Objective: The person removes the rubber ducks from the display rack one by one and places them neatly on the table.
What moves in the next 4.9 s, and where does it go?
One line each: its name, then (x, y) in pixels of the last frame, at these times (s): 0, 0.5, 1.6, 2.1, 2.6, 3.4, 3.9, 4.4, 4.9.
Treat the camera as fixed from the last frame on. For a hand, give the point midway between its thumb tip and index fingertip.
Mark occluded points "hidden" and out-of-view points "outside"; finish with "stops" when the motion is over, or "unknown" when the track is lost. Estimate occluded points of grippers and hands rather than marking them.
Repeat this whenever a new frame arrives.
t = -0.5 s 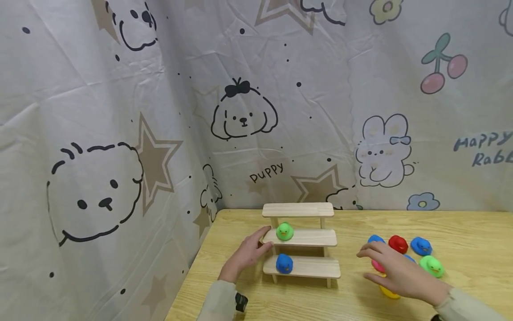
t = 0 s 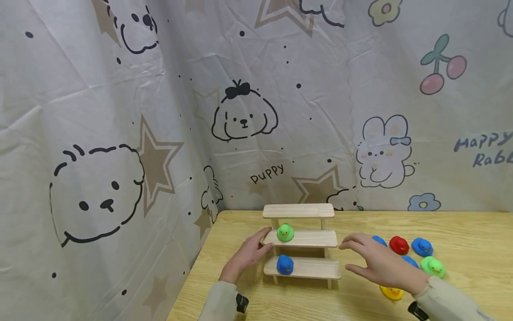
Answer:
right hand: (338, 256) (329, 251) (320, 241) (320, 234) (312, 227) (292, 227) (285, 229) (280, 232) (286, 233)

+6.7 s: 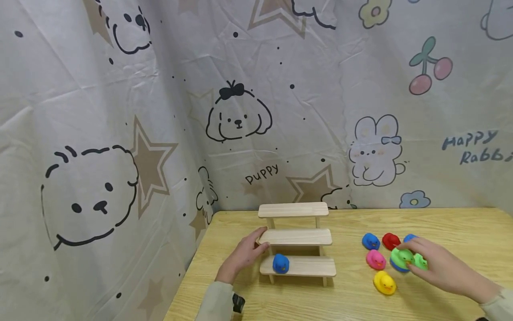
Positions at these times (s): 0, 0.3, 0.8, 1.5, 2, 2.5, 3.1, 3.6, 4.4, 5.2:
green rubber duck: (402, 259) (412, 264) (415, 282) (410, 284) (407, 283) stops
right hand: (396, 257) (405, 265) (405, 282) (402, 284) (398, 283) (397, 282) (397, 282) (397, 281) (396, 277) (332, 263)

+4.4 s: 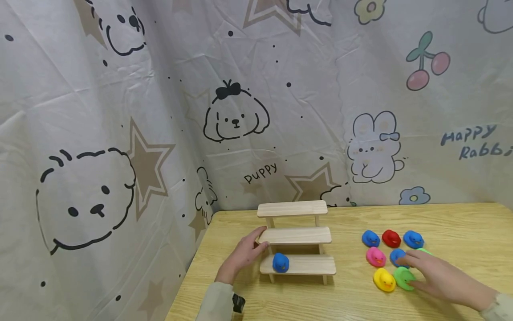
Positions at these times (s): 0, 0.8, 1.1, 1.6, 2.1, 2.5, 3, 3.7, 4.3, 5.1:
blue rubber duck: (281, 262) (281, 262) (281, 262) (281, 262) (281, 262) (281, 262) (288, 263) (312, 263) (340, 260) (395, 251)
right hand: (395, 274) (331, 261) (309, 261) (285, 260) (277, 262) (277, 262) (285, 263) (309, 264) (336, 260) (388, 251)

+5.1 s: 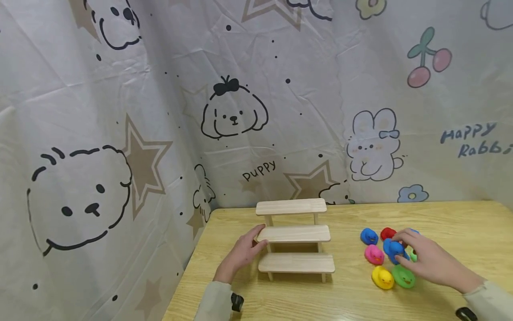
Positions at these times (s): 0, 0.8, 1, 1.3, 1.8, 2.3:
blue rubber duck: (394, 249) (426, 260) (428, 264) (431, 270) (432, 277) (432, 277)
right hand: (387, 249) (418, 261) (420, 265) (423, 272) (424, 276) (424, 277)

